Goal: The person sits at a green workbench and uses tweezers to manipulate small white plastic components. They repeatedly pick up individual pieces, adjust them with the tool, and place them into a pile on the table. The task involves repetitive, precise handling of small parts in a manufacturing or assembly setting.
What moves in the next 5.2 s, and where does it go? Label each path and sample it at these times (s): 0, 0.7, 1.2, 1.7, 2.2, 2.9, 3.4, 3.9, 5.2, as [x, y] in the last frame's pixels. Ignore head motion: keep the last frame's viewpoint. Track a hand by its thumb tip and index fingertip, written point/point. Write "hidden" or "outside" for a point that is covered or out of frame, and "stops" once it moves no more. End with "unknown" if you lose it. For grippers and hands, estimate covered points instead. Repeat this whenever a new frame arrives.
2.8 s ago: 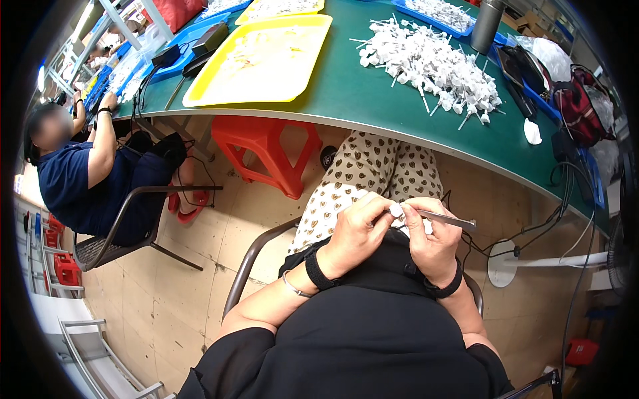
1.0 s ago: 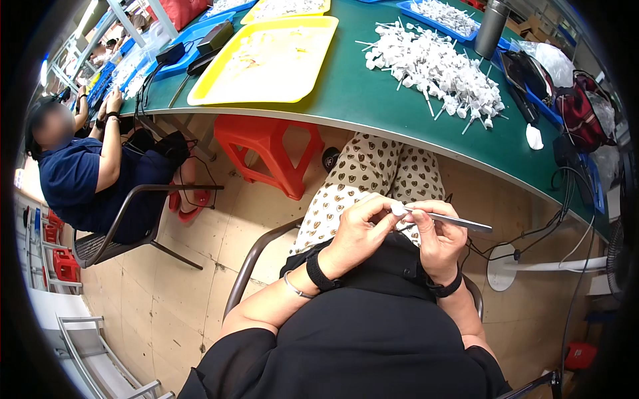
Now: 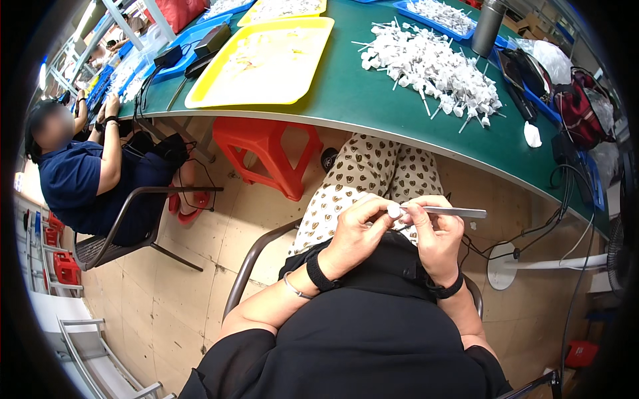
metal tweezers: [444, 210] [451, 220] [445, 227] [453, 214] [453, 210] [455, 212] [454, 211] [451, 210] [502, 197]
left hand: [394, 216]/[397, 211] [395, 214]/[399, 212] [394, 214]/[398, 210] [398, 218]/[402, 193] [397, 221]/[388, 178] [394, 222]/[391, 192] [396, 223]/[394, 196] [393, 217]/[398, 195] [418, 88]/[398, 82]
right hand: [411, 206]/[409, 205] [412, 213]/[416, 207] [407, 213]/[410, 207] [425, 208]/[427, 199] [429, 205]/[429, 195] [427, 204]/[430, 194] [426, 204]/[429, 194] [424, 204]/[427, 194] [486, 185]/[484, 178]

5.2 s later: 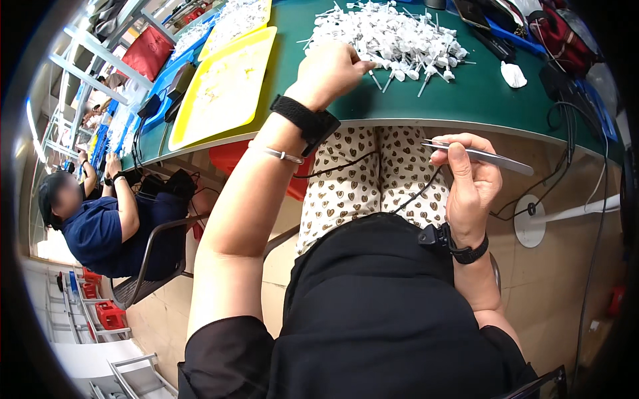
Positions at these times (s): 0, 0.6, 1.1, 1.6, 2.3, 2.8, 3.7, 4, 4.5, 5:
metal tweezers: [478, 155] [532, 282] outside [412, 176] [420, 187] [419, 184] [420, 179] [418, 182] [424, 189] [419, 188]
small white plastic component: hidden [350, 70] [346, 160] [359, 182] [373, 190] stops
left hand: [369, 64]/[349, 65] [351, 74]/[345, 77] [348, 169]/[353, 167] [360, 190]/[362, 182] [372, 198]/[372, 189] [373, 198]/[374, 191] stops
right hand: [453, 146]/[451, 139] [473, 284]/[482, 263] outside [395, 185]/[389, 165] [385, 188]/[383, 180] [384, 187]/[383, 181] [389, 182]/[386, 179] [384, 185]/[383, 185] stops

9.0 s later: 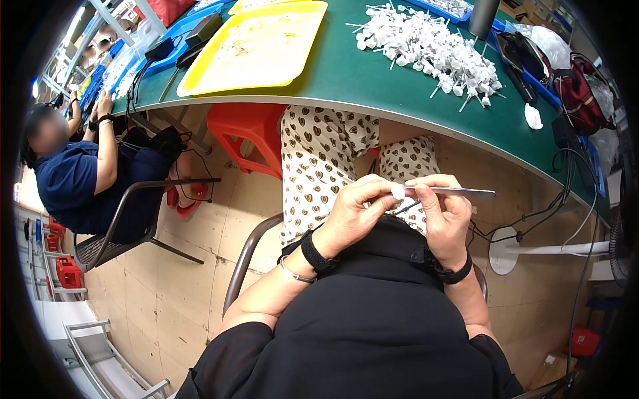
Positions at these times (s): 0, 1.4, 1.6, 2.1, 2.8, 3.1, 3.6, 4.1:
metal tweezers: [448, 191] [450, 192] [451, 194] [442, 201] [469, 178] [455, 187] [489, 170] [495, 171]
small white plastic component: [397, 191] [398, 194] [399, 196] [398, 198] [393, 187] [395, 191] [348, 136] hidden
left hand: [395, 199]/[402, 191] [396, 199]/[399, 194] [394, 203]/[400, 194] [393, 202]/[399, 196] [389, 194]/[400, 189] [390, 196]/[401, 190] [353, 146]/[357, 135] [302, 24]/[283, 10]
right hand: [418, 186]/[414, 184] [419, 188]/[414, 185] [418, 189]/[415, 187] [408, 196]/[410, 191] [450, 176]/[446, 166] [426, 185]/[420, 179] [478, 161]/[468, 156] [484, 160]/[472, 157]

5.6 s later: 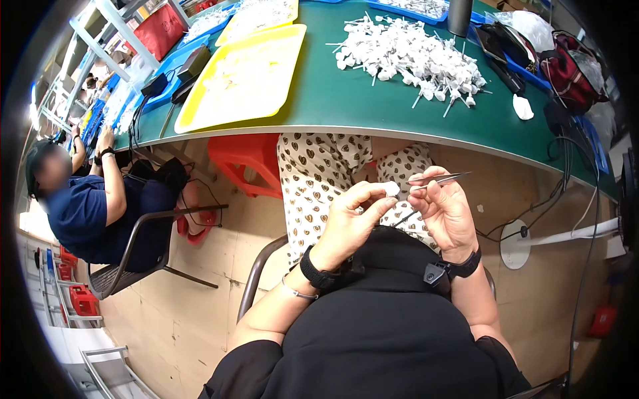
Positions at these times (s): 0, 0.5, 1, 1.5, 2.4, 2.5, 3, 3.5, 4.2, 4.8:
metal tweezers: [439, 178] [443, 190] stops
small white plastic component: [391, 189] [389, 202] [393, 201] stops
right hand: [435, 179]/[422, 172] [417, 193]/[417, 180] [408, 199]/[407, 191] stops

